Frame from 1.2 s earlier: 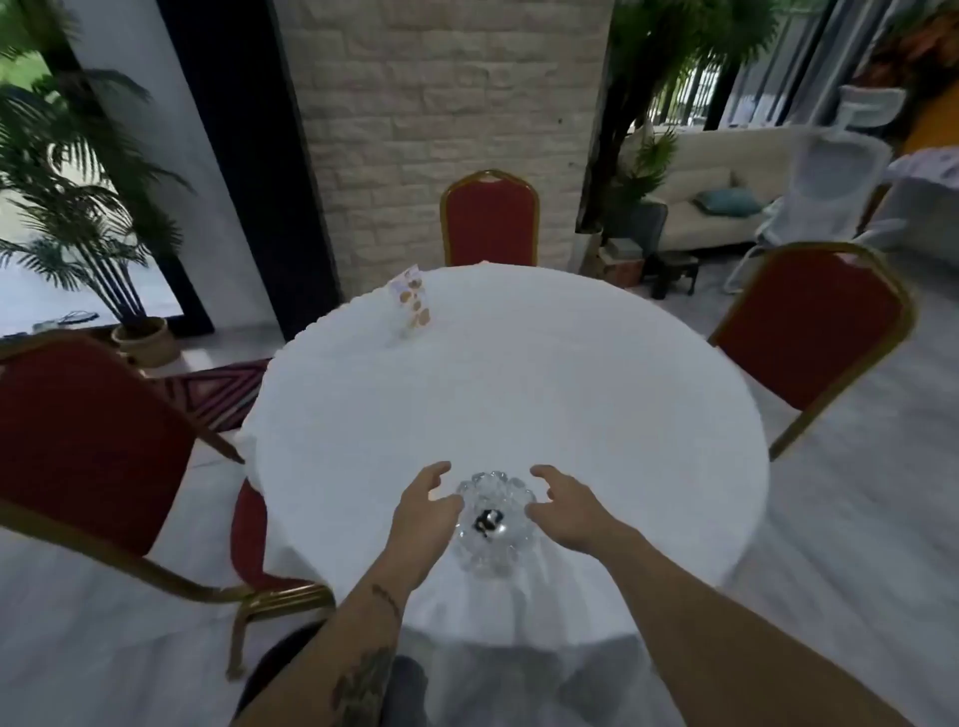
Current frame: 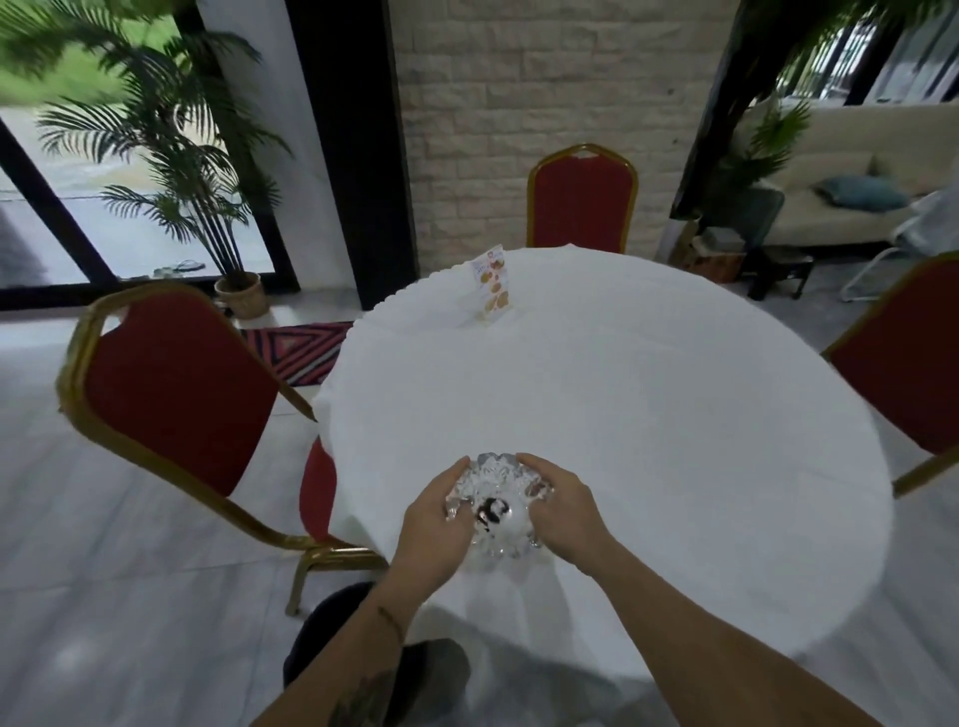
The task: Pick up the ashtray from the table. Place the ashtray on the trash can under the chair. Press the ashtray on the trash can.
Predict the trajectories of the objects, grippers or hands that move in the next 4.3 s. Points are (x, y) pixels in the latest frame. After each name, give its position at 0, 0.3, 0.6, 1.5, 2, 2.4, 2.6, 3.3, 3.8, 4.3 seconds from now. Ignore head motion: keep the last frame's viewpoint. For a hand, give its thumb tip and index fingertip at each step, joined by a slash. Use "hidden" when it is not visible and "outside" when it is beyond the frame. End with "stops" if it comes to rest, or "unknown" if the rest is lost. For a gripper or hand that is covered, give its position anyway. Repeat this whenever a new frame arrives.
clear glass ashtray: (496, 507) (366, 554) (261, 616) (327, 647) (340, 644) (333, 651) (337, 649) (339, 661) stops
left hand: (463, 509)/(470, 462) (331, 550)/(348, 495) (247, 597)/(253, 552) (297, 649)/(311, 609) (321, 641)/(324, 611) (317, 653)/(325, 636) (319, 658)/(328, 640) (323, 674)/(332, 639) (307, 655)/(324, 629) (313, 655)/(328, 628)
right hand: (544, 511)/(514, 463) (428, 553)/(406, 495) (328, 605)/(321, 540) (347, 637)/(348, 606) (369, 642)/(356, 605) (363, 647)/(344, 624) (366, 649)/(354, 619) (373, 664)/(347, 632) (368, 648)/(339, 624) (367, 651)/(338, 625)

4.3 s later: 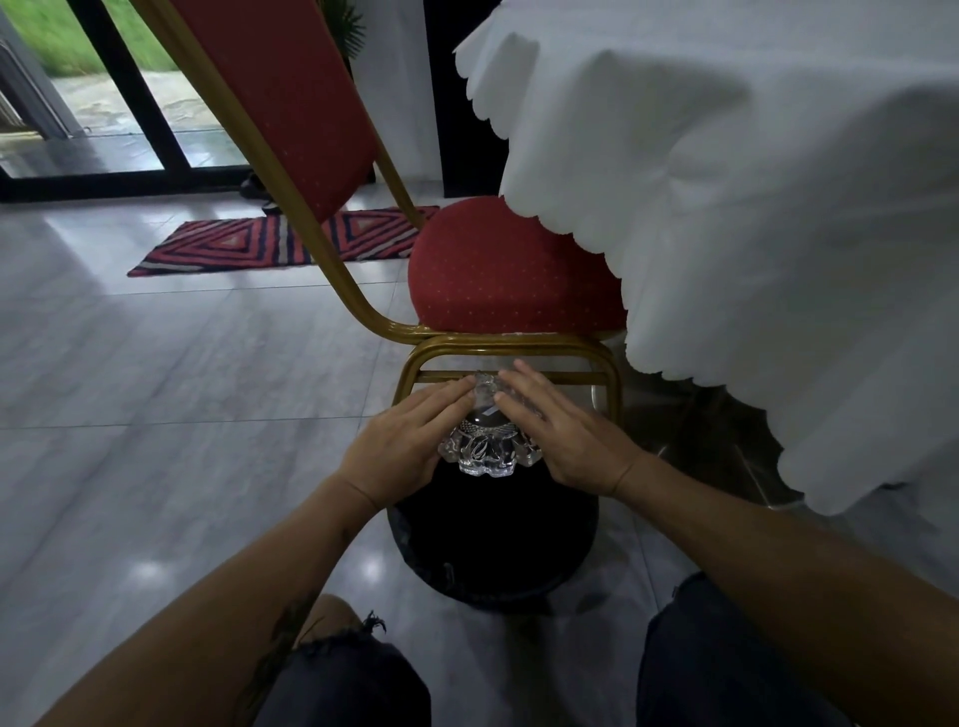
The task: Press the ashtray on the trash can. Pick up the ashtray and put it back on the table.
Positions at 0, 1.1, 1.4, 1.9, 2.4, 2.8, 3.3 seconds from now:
clear glass ashtray: (487, 430) (480, 422) (465, 444) (406, 360) outside outside outside
left hand: (447, 439)/(475, 392) (447, 435)/(470, 392) (428, 430)/(440, 395) (340, 323)/(363, 299) outside outside outside
right hand: (539, 435)/(493, 387) (520, 436)/(491, 386) (508, 450)/(483, 398) (458, 359)/(436, 298) outside outside outside

